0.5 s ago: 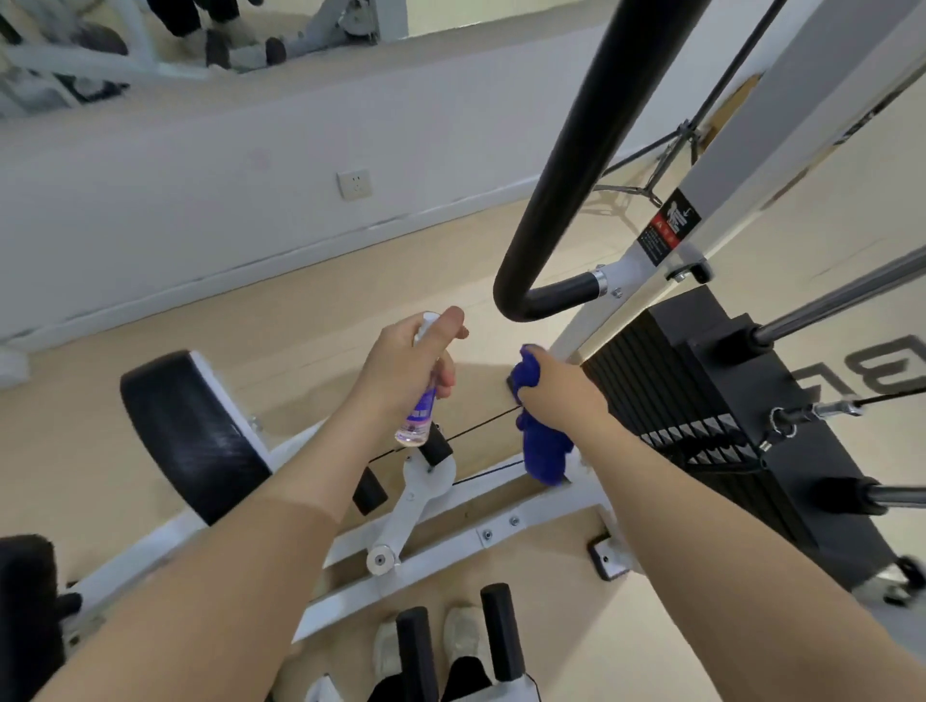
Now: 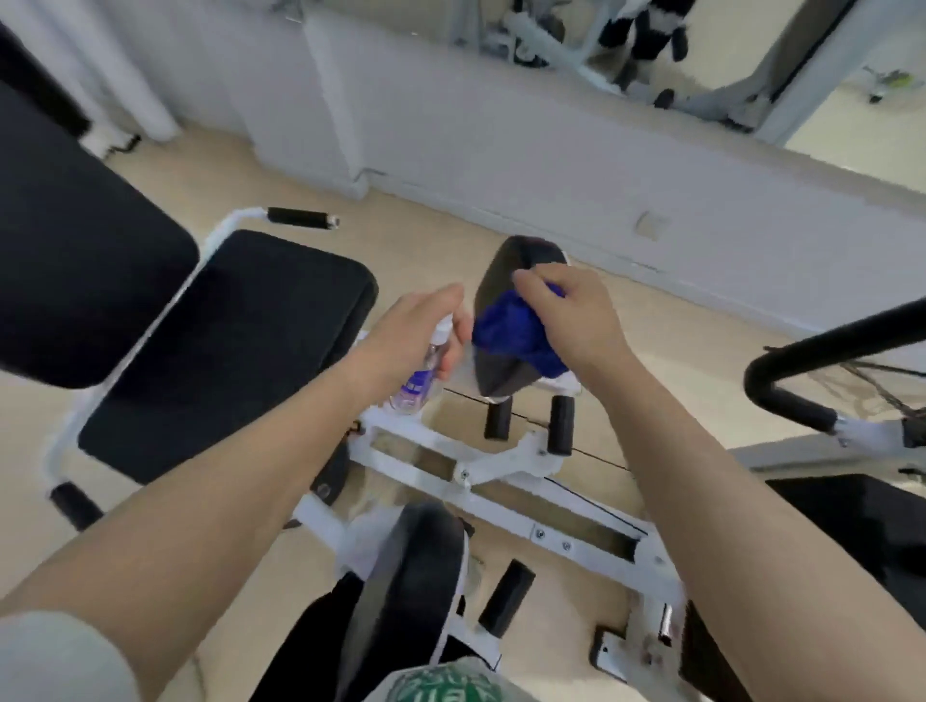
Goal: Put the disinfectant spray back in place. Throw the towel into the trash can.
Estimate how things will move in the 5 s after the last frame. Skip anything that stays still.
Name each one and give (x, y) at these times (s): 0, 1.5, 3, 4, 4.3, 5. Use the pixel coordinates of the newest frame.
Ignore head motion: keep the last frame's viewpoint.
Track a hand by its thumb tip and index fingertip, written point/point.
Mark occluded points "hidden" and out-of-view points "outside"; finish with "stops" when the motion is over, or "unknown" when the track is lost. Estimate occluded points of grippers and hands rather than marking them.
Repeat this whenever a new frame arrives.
small spray bottle with purple label: (424, 371) outside hidden outside outside outside
blue towel: (514, 331) outside outside outside outside outside
left hand: (460, 294)/(467, 341) outside outside outside outside outside
right hand: (516, 272)/(526, 316) outside outside outside outside outside

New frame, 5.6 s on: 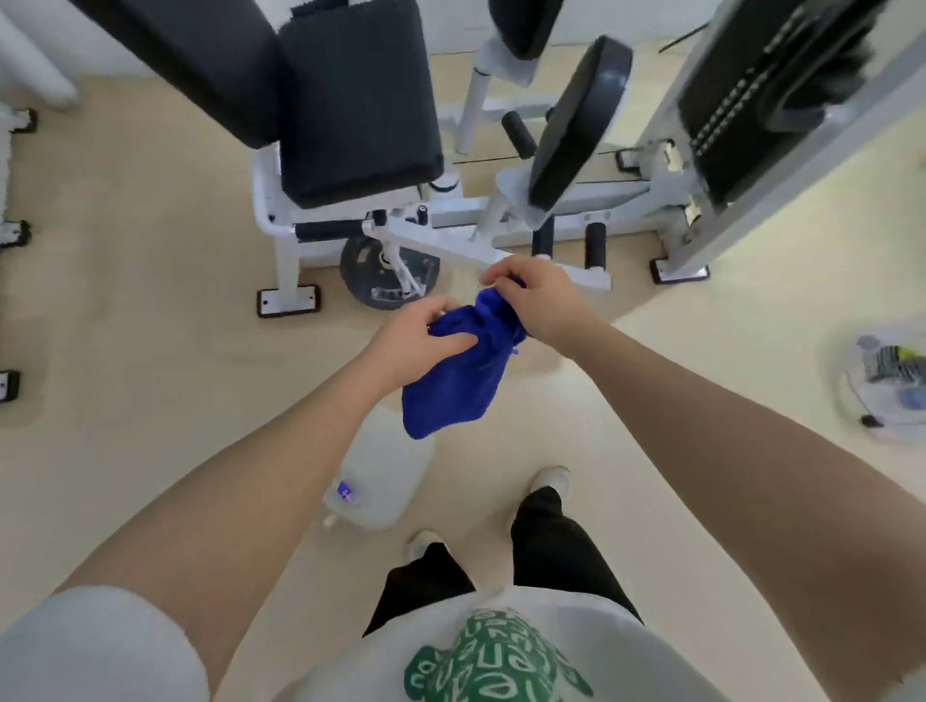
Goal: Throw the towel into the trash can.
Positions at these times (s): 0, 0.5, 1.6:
blue towel: (462, 369) (844, 345) outside
left hand: (472, 337)/(467, 331) (899, 316)/(884, 316) outside
right hand: (504, 276)/(480, 283) outside outside

